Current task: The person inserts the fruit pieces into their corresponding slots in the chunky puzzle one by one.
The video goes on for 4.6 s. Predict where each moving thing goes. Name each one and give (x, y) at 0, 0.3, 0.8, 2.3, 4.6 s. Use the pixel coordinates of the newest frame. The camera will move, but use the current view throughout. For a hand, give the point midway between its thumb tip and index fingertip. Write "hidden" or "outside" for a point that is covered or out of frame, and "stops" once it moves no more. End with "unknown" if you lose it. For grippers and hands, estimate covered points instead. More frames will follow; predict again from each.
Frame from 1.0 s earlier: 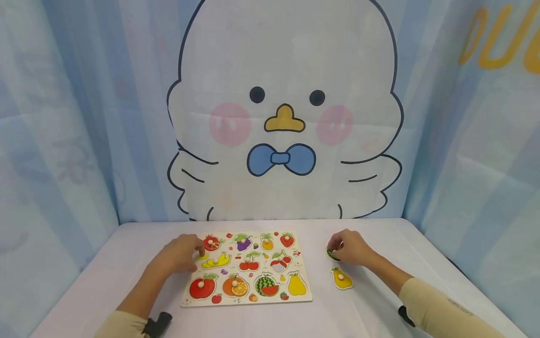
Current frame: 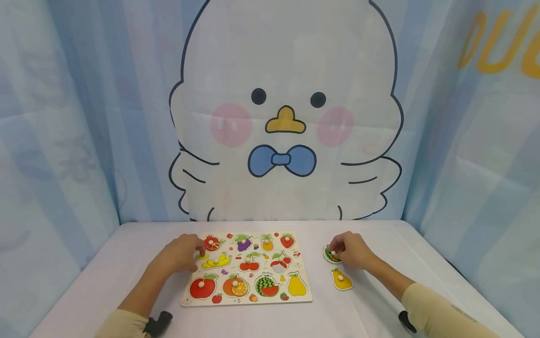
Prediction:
watermelon puzzle piece: (332, 254) (325, 255) (314, 261) (282, 286) (266, 286)
right hand: (333, 252) (324, 253) (313, 258) (279, 280) (265, 282)

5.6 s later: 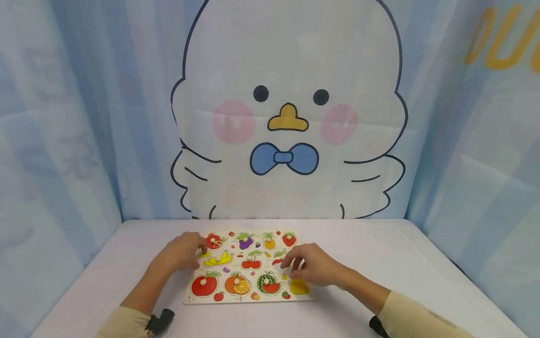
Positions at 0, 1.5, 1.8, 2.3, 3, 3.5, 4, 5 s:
yellow pear puzzle piece: hidden (343, 281) (342, 281) (340, 279) (323, 281) (308, 284) (299, 284) (298, 285)
right hand: (287, 271) (340, 277) (340, 277) (337, 275) (319, 276) (305, 279) (297, 279) (295, 282)

